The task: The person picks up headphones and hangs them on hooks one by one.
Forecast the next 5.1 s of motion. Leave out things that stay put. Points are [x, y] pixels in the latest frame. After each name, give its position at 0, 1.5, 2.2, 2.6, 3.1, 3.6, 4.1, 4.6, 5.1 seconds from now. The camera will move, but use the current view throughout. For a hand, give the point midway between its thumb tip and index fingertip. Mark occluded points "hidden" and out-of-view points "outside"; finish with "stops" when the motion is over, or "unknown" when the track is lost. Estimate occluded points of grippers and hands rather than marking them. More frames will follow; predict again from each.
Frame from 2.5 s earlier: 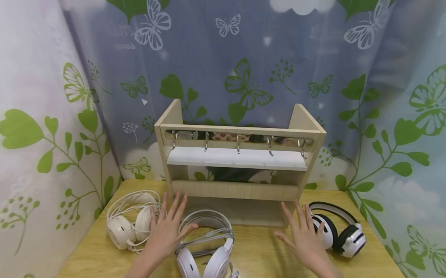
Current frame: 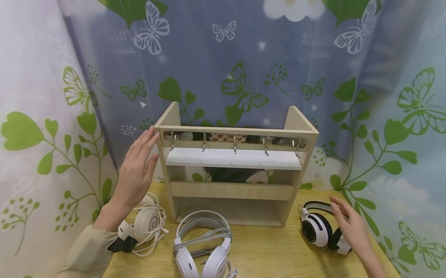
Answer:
left hand: [162, 144] [181, 132] stops
right hand: [325, 197] [351, 203] [351, 212] [348, 213] [345, 213] [347, 210] [345, 204] [341, 203] [341, 203]

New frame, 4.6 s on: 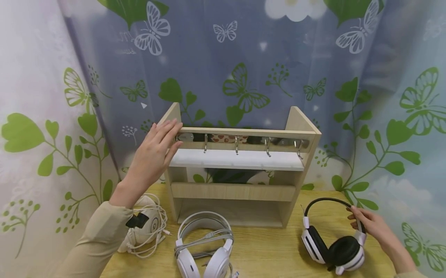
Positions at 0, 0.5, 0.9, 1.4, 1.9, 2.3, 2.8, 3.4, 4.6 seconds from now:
white headphones with black ear pads: [334, 237] [332, 238] [333, 239] [332, 240] [331, 239] [330, 234] [332, 234] [328, 231] [318, 223]
right hand: [344, 204] [343, 204] [345, 205] [347, 205] [346, 204] [345, 200] [350, 199] [348, 196] [335, 187]

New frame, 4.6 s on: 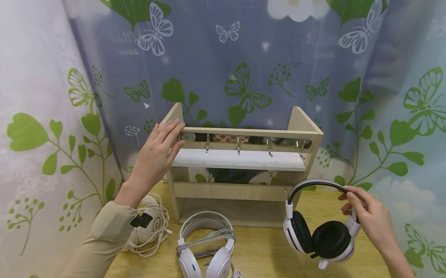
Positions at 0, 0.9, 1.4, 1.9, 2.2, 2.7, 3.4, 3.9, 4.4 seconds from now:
white headphones with black ear pads: [321, 223] [309, 217] [307, 211] [306, 204] [307, 202] [307, 198] [304, 196] [302, 195] [302, 192]
right hand: [337, 187] [326, 181] [324, 176] [326, 170] [326, 168] [324, 163] [320, 163] stops

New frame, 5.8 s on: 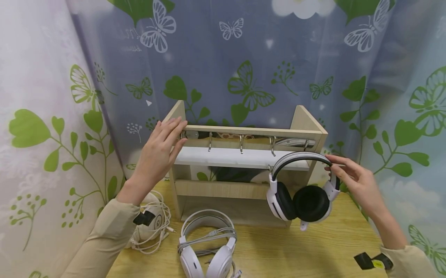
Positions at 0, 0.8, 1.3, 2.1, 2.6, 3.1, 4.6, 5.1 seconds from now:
right hand: [324, 162] [331, 155] [323, 141] [296, 138] stops

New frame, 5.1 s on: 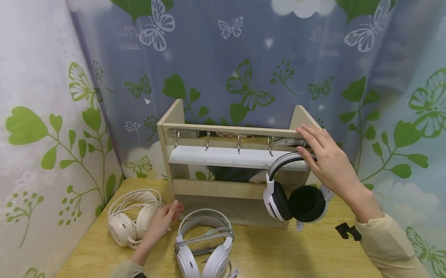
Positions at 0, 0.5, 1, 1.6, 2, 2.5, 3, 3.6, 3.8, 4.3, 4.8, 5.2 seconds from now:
white headphones wrapped in gray cable: [204, 244] [204, 244] [204, 244] [204, 244] [205, 243] [207, 242] [210, 245] [212, 249] [213, 248] [215, 242] [218, 234] [219, 227]
left hand: [183, 200] [185, 212] [187, 220] [191, 220] [191, 219] [192, 213] [194, 213] [197, 215] [198, 214] [198, 207] [199, 200] [199, 194]

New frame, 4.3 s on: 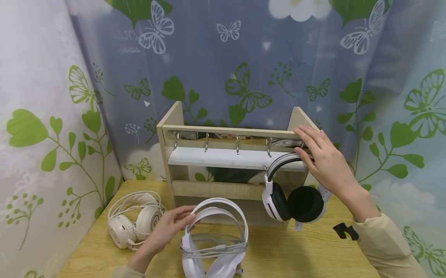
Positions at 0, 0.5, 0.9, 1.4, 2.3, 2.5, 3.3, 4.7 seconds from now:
white headphones wrapped in gray cable: [215, 242] [217, 234] [218, 227] [219, 219] [221, 206] [224, 203] [228, 193] [231, 189]
left hand: [197, 208] [199, 202] [198, 195] [198, 188] [198, 174] [199, 171] [204, 164] [205, 166]

